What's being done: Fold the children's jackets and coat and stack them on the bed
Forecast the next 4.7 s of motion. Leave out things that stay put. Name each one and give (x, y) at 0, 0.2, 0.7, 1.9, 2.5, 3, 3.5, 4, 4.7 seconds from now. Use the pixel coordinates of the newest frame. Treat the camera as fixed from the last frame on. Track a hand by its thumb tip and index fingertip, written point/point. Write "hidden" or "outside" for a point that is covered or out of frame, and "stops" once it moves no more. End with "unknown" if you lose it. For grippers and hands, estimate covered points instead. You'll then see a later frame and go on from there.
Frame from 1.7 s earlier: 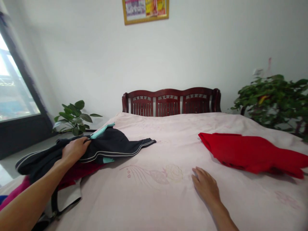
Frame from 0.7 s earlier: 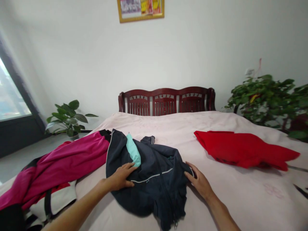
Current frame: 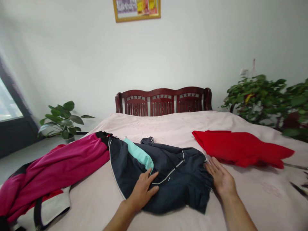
left hand: (157, 186)/(158, 173) (161, 191)/(161, 174) (158, 189)/(160, 175) (158, 189)/(160, 176) (158, 190)/(160, 176) (158, 190)/(161, 176) (155, 184)/(157, 173) (102, 166)/(105, 161) unknown
right hand: (213, 162)/(212, 158) (211, 163)/(212, 159) (202, 164)/(201, 161) (203, 165)/(200, 161) (203, 165)/(200, 161) (203, 165)/(200, 161) (202, 165)/(200, 162) (202, 164)/(200, 162) (195, 165)/(196, 161)

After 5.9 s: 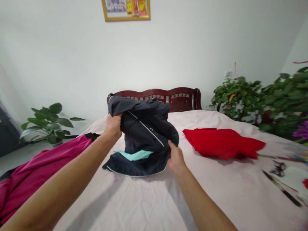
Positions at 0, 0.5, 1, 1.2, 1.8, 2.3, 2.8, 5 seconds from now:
navy jacket with teal panels: (142, 136) (159, 132) (152, 170) (153, 171) (153, 170) (152, 170) (154, 171) (160, 167)
left hand: (125, 108)/(122, 106) (114, 86)/(104, 79) (131, 146)/(132, 141) (130, 168)/(132, 162) (117, 178)/(127, 170) (79, 156)/(80, 151) (118, 176)/(122, 168) (140, 137)/(135, 132)
right hand: (168, 138)/(167, 137) (200, 74)/(200, 76) (181, 147)/(180, 143) (184, 171)/(180, 162) (160, 169)/(160, 160) (158, 175)/(158, 166) (162, 171)/(159, 163) (129, 188)/(131, 191)

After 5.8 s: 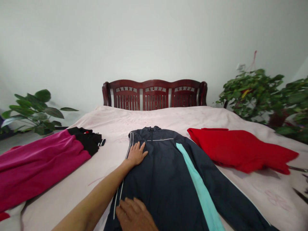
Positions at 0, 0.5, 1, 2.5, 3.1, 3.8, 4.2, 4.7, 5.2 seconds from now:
navy jacket with teal panels: (161, 178) (164, 187) hidden (153, 174) (155, 177) (152, 182) (151, 182) (151, 202) (152, 171)
left hand: (147, 152)/(145, 144) (147, 215)/(151, 193) outside/(236, 229) (166, 186)/(165, 172) (147, 202)/(151, 182) (111, 208)/(128, 203) (116, 199)/(129, 191) outside (129, 169)/(130, 174)
right hand: (117, 223)/(115, 212) (221, 178)/(221, 172) unknown

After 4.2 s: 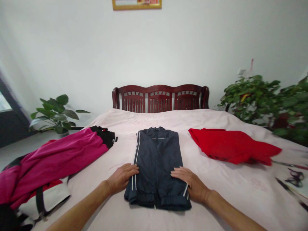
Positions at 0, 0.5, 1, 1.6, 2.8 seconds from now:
navy jacket with teal panels: (157, 168) (158, 176) (158, 161) stops
left hand: (132, 178)/(140, 174) (128, 205)/(135, 201) (141, 157)/(140, 163) (126, 185)/(137, 170) (140, 144)/(139, 140)
right hand: (181, 184)/(171, 177) (191, 206)/(180, 198) (178, 160)/(178, 156) (193, 192)/(180, 175) (175, 146)/(177, 143)

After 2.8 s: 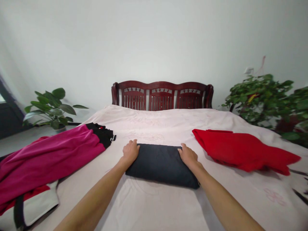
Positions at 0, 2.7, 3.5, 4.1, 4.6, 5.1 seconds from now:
navy jacket with teal panels: (160, 165) (144, 169) (136, 175) (143, 181) (230, 134) (256, 150)
left hand: (140, 145)/(139, 141) (123, 159)/(116, 154) (124, 171)/(120, 160) (125, 171)/(126, 161) (130, 171)/(129, 164) (133, 175)/(132, 169)
right hand: (179, 148)/(181, 145) (164, 181)/(165, 181) unknown

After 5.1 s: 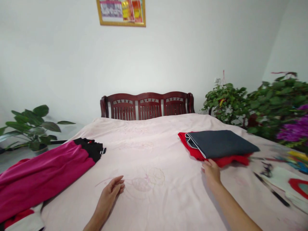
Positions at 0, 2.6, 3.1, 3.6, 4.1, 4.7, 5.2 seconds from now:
magenta and black jacket: (46, 173) (67, 170) (125, 184) stops
left hand: (123, 183)/(123, 178) (89, 142)/(89, 138) (116, 185)/(117, 174) (115, 188)/(116, 176) stops
right hand: (202, 163)/(203, 158) (183, 173)/(179, 169) (183, 173)/(179, 170) (183, 173)/(179, 170) (183, 173)/(179, 170) (190, 179)/(183, 169) (188, 174)/(183, 168)

